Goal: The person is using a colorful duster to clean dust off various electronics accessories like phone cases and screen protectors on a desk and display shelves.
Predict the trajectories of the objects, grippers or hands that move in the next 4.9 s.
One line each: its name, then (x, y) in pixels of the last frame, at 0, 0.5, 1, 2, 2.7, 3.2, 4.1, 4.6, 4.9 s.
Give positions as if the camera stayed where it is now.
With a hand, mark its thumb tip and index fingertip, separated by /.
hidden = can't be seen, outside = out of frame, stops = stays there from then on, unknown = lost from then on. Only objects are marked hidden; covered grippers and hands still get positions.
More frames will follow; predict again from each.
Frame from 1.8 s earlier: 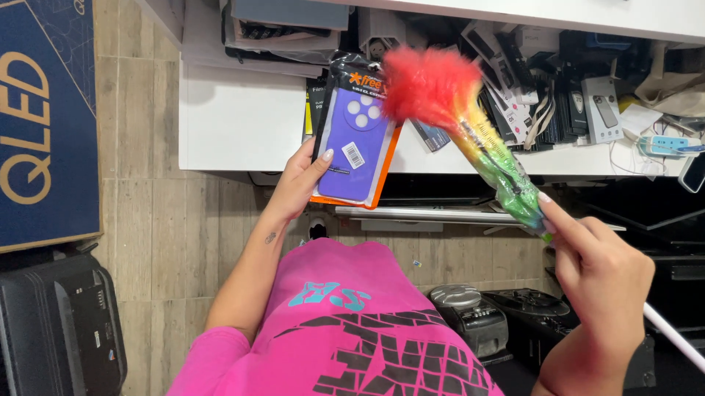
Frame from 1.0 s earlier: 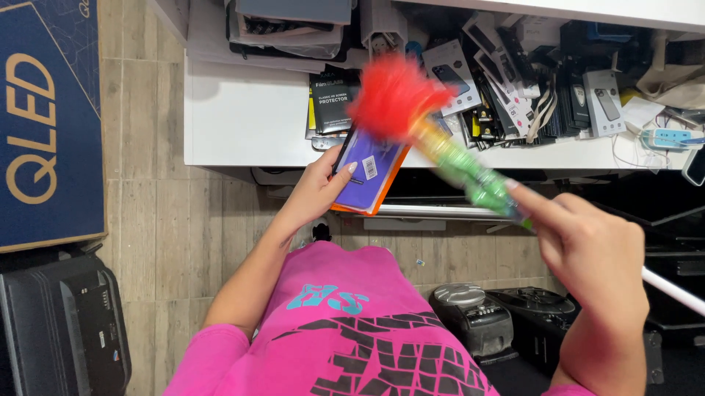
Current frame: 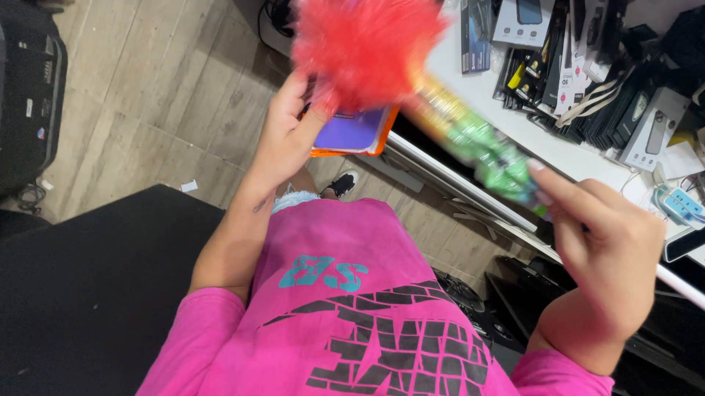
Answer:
rainbow feather duster: (490, 154) (521, 169) (552, 199) (561, 158) (533, 89) (507, 100) (470, 70) (444, 82) (474, 58)
purple phone case in black and orange pouch: (355, 77) (379, 126) (444, 116) outside outside outside outside outside outside
left hand: (333, 93)/(338, 65) (352, 154)/(356, 127) (412, 143)/(417, 113) (349, 10)/outside outside outside outside outside outside
right hand: (564, 196)/(538, 171) (585, 222)/(565, 195) (611, 258)/(597, 228) (590, 215)/(601, 187) (584, 157)/(574, 114) (579, 192)/(552, 125) (552, 172)/(505, 106) (542, 176)/(475, 109) (568, 159)/(511, 86)

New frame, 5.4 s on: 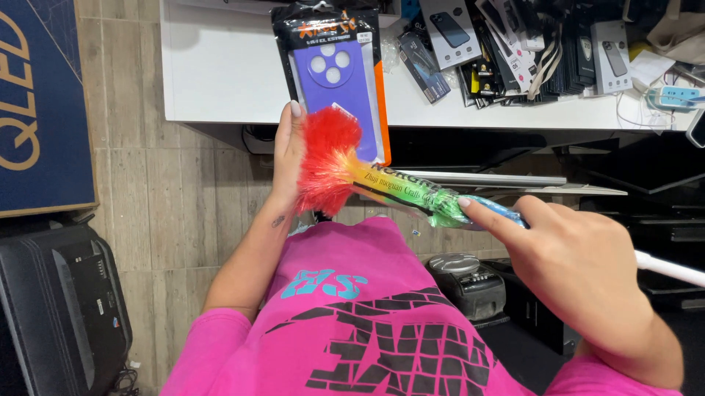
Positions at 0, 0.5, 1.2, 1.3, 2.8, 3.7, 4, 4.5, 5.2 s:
rainbow feather duster: (438, 205) (426, 198) (433, 220) (447, 202) (501, 180) (494, 139) (445, 207) (527, 155) (426, 207)
purple phone case in black and orange pouch: (336, 93) (280, 69) (287, 66) (291, 66) (327, 96) (365, 126) (359, 120) (339, 125) (318, 120)
left hand: (297, 107)/(316, 118) (284, 94)/(266, 72) (280, 91)/(271, 74) (281, 91)/(274, 76) (299, 98)/(314, 88) (324, 126)/(344, 127) (323, 130)/(337, 119) (313, 139)/(324, 107) (298, 108)/(339, 97)
right hand: (533, 227)/(472, 208) (479, 241)/(457, 211) (490, 236)/(469, 209) (496, 233)/(476, 206) (582, 198)/(542, 173) (570, 197)/(519, 166) (525, 241)/(479, 212) (559, 201)/(560, 169) (473, 232)/(448, 212)

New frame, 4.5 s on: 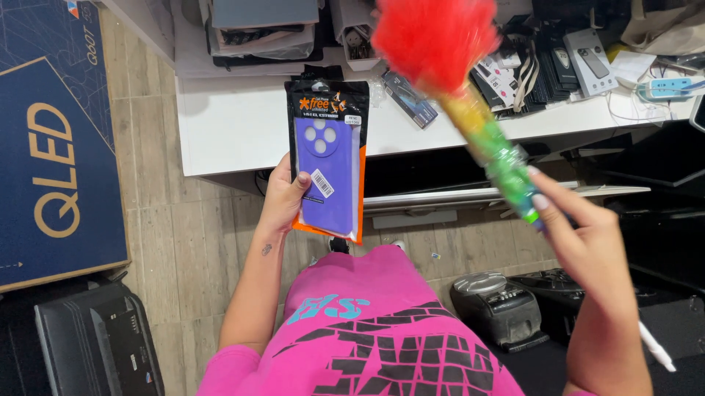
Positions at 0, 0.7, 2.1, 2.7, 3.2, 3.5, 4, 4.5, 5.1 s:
rainbow feather duster: (501, 165) (418, 225) (449, 178) (465, 168) (422, 237) (416, 241) (410, 240) (447, 236) (451, 207)
purple phone case in black and orange pouch: (328, 161) (308, 159) (320, 176) (301, 175) (307, 169) (315, 177) (322, 175) (313, 174) (308, 177)
left hand: (303, 176)/(314, 147) (288, 151)/(324, 137) (284, 177)/(353, 150) (271, 167)/(334, 145) (258, 154)/(338, 143) (308, 154)/(330, 135) (303, 149)/(349, 147) (276, 143)/(333, 129) (272, 132)/(332, 118)
right hand: (539, 203)/(534, 173) (466, 244)/(440, 227) (507, 201)/(476, 174) (558, 194)/(507, 171) (492, 238)/(446, 220) (484, 237)/(442, 219) (476, 239)/(436, 222) (513, 252)/(468, 227) (519, 230)/(479, 206)

